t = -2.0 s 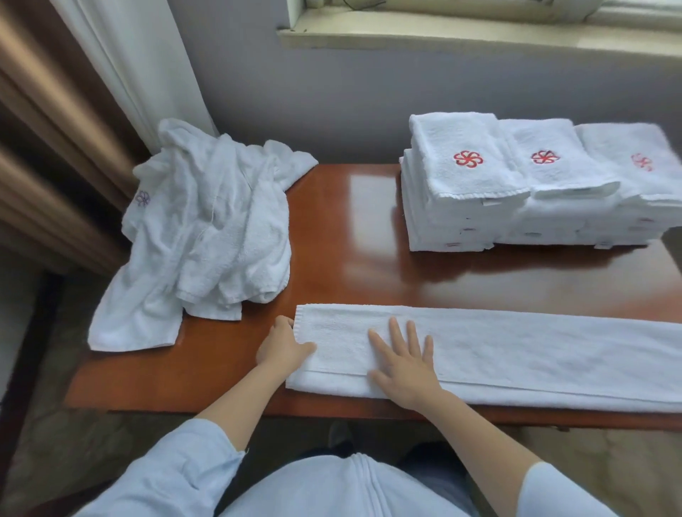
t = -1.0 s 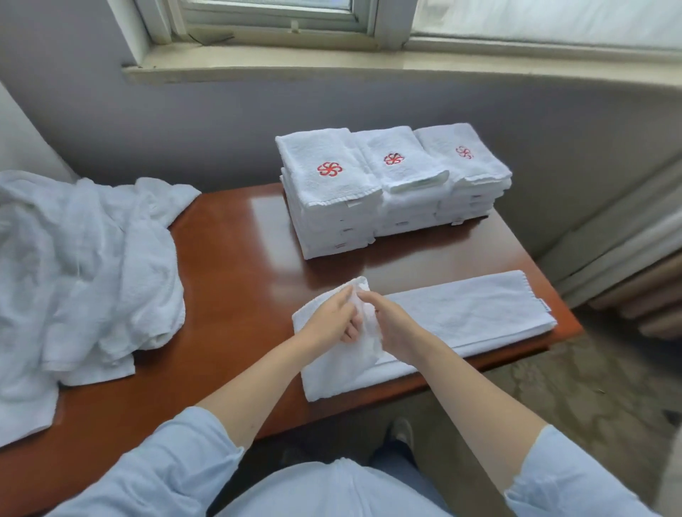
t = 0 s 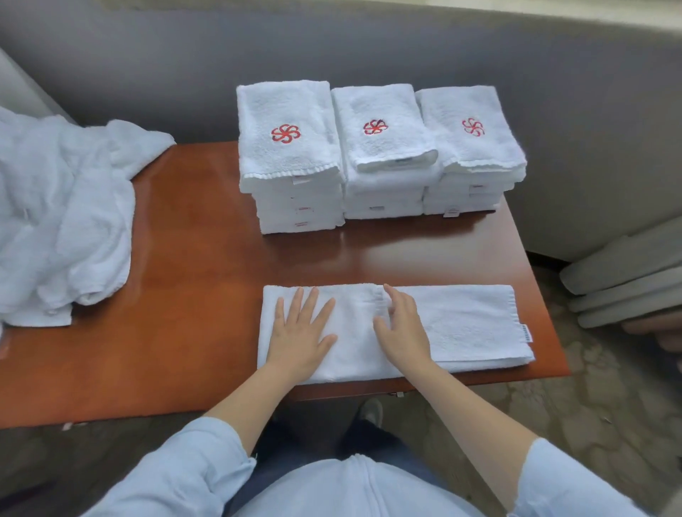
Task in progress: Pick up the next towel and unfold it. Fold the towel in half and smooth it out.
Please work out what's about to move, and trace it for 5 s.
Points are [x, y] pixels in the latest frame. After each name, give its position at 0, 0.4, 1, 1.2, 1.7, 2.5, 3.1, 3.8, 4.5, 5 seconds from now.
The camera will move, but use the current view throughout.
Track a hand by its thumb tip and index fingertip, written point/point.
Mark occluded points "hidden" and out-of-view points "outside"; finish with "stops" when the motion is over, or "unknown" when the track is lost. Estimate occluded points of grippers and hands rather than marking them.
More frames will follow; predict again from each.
white towel with blue flower emblem: [384, 330] [350, 326] [350, 326] [350, 326] [369, 340] [340, 322] [246, 333] [284, 329] [281, 333] [279, 342]
left hand: [335, 329]/[330, 291] [333, 336]/[321, 292] [304, 320]/[297, 288] [346, 307]/[347, 277] [451, 293]/[460, 268] [429, 268]/[439, 272] [244, 273]/[249, 274] [206, 298]/[222, 309] [208, 344]/[254, 312] [208, 365]/[254, 314]
right hand: [379, 315]/[385, 286] [355, 338]/[361, 299] [332, 341]/[334, 299] [388, 324]/[399, 296] [463, 333]/[489, 315] [462, 333]/[466, 334] [271, 339]/[273, 328] [194, 366]/[213, 362] [254, 394]/[272, 375] [251, 411]/[284, 374]

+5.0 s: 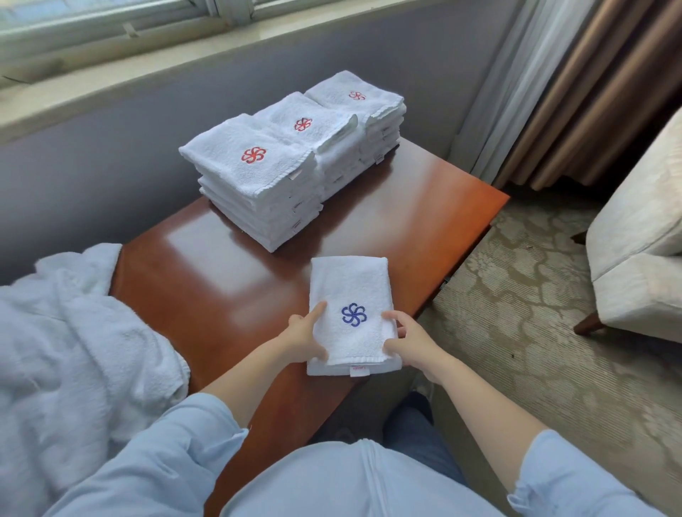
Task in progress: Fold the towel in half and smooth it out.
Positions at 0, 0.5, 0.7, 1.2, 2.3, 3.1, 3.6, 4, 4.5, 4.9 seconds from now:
white towel with blue flower emblem: [352, 311] [356, 324] [357, 327] [397, 294] [313, 69] [295, 132] [297, 127] [292, 124] stops
left hand: [325, 358]/[323, 302] [328, 354]/[325, 319] [337, 361]/[328, 322] [402, 333]/[376, 282] [323, 81]/[292, 39] [308, 134]/[279, 113] [316, 135]/[295, 119] [336, 153]/[293, 122] [278, 265]/[196, 268] [133, 362]/[19, 370]
right hand: [386, 350]/[381, 315] [392, 355]/[385, 319] [399, 358]/[386, 315] [456, 306]/[424, 264] [373, 52]/[341, 22] [344, 109]/[317, 92] [352, 112]/[330, 98] [355, 146]/[315, 117] [294, 219]/[236, 199] [152, 293]/[74, 268]

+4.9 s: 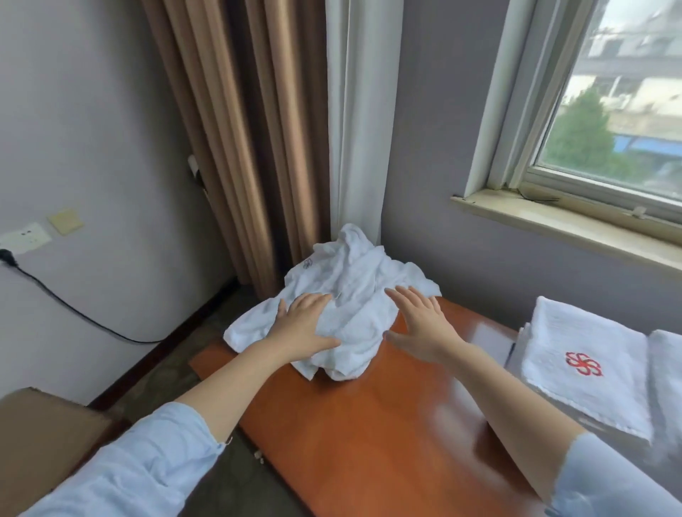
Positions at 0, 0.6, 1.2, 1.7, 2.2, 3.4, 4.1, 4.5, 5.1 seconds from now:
white towel with red flower emblem: [350, 309] [350, 309] [350, 309] [343, 296] [324, 274] [524, 422] outside outside outside
left hand: [340, 338]/[330, 290] [327, 289]/[325, 257] [343, 288]/[338, 272] [354, 262]/[350, 266] [350, 201]/[344, 208] [524, 310]/[508, 302] outside outside outside
right hand: [386, 330]/[387, 285] [353, 273]/[358, 241] [368, 274]/[355, 256] [372, 253]/[372, 250] [388, 221]/[397, 219] [598, 366]/outside outside outside outside

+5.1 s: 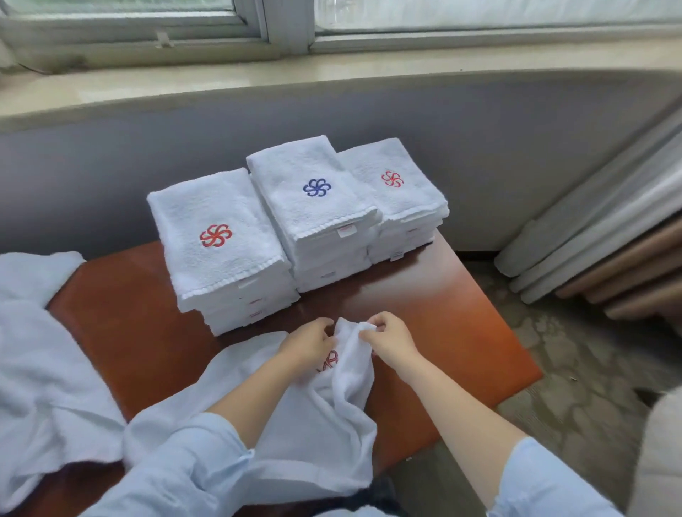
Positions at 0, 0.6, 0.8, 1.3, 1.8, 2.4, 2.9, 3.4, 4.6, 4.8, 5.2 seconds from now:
white towel with red flower emblem: [282, 421] [392, 381] [405, 371] [370, 390] [363, 385] [360, 388] [401, 364] [410, 369] [378, 394] [378, 394] [374, 399]
left hand: [332, 336]/[335, 327] [465, 281]/[466, 284] [482, 315]/[484, 301] [440, 326]/[443, 313] [389, 305]/[386, 286] [394, 298]/[394, 305] [390, 280]/[388, 284] [399, 256]/[390, 260] [332, 403]/[332, 388] [266, 432]/[266, 415] [213, 428]/[201, 412]
right hand: [365, 333]/[366, 328] [537, 329]/[531, 331] [567, 356]/[567, 351] [492, 332]/[483, 330] [427, 281]/[414, 271] [426, 290]/[423, 289] [487, 210]/[491, 212] [494, 216]/[476, 214] [383, 375]/[359, 352] [327, 384]/[303, 362] [254, 365]/[237, 353]

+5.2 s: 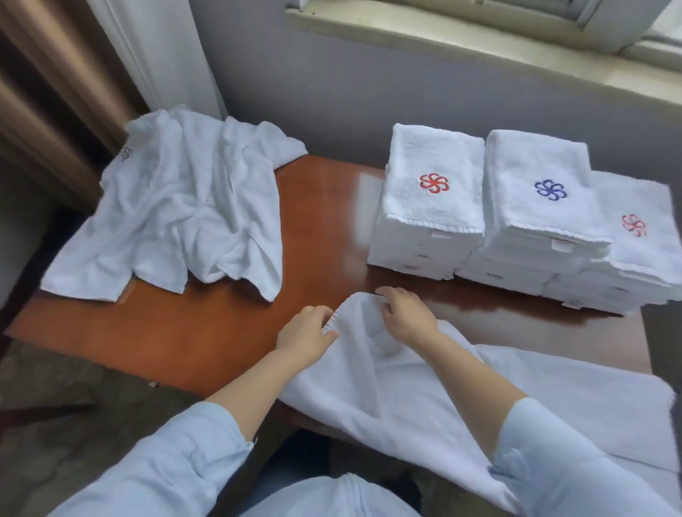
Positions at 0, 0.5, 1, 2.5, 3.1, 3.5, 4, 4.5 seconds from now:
white towel with red flower emblem: [464, 410] [473, 417] [411, 381] [416, 404] [416, 404] [433, 398] [459, 385] [469, 388]
left hand: [336, 327]/[331, 310] [338, 333]/[330, 333] [284, 284]/[279, 293] [307, 320]/[310, 307] [460, 384]/[475, 356] [503, 404]/[508, 357] [514, 368]/[512, 319] [521, 438]/[515, 388]
right hand: [390, 305]/[379, 288] [394, 309]/[387, 304] [345, 223]/[351, 229] [372, 333]/[352, 309] [534, 427]/[541, 391] [568, 430]/[573, 391] [572, 378]/[574, 339] [591, 455]/[584, 415]

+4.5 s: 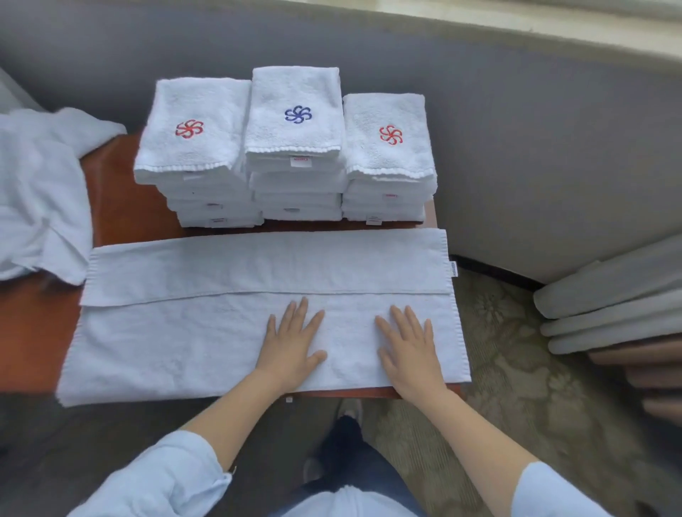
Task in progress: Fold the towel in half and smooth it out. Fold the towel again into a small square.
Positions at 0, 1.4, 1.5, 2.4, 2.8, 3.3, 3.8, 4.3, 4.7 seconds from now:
white towel with red flower emblem: [272, 314] [267, 287] [266, 284] [295, 285] [295, 285] [288, 284] [276, 281] [276, 282] [271, 279]
left hand: [325, 346]/[319, 304] [301, 254]/[299, 257] [304, 244]/[304, 246] [267, 280]/[272, 249] [143, 316]/[146, 291] [80, 312]/[106, 302] [92, 292]/[85, 279] [100, 282]/[81, 292] [85, 256]/[97, 264]
right hand: [382, 344]/[379, 312] [438, 268]/[425, 269] [430, 257]/[420, 253] [333, 278]/[322, 256] [206, 295]/[194, 288] [175, 312]/[154, 304] [159, 279]/[159, 262] [154, 324]/[166, 278] [152, 282]/[159, 281]

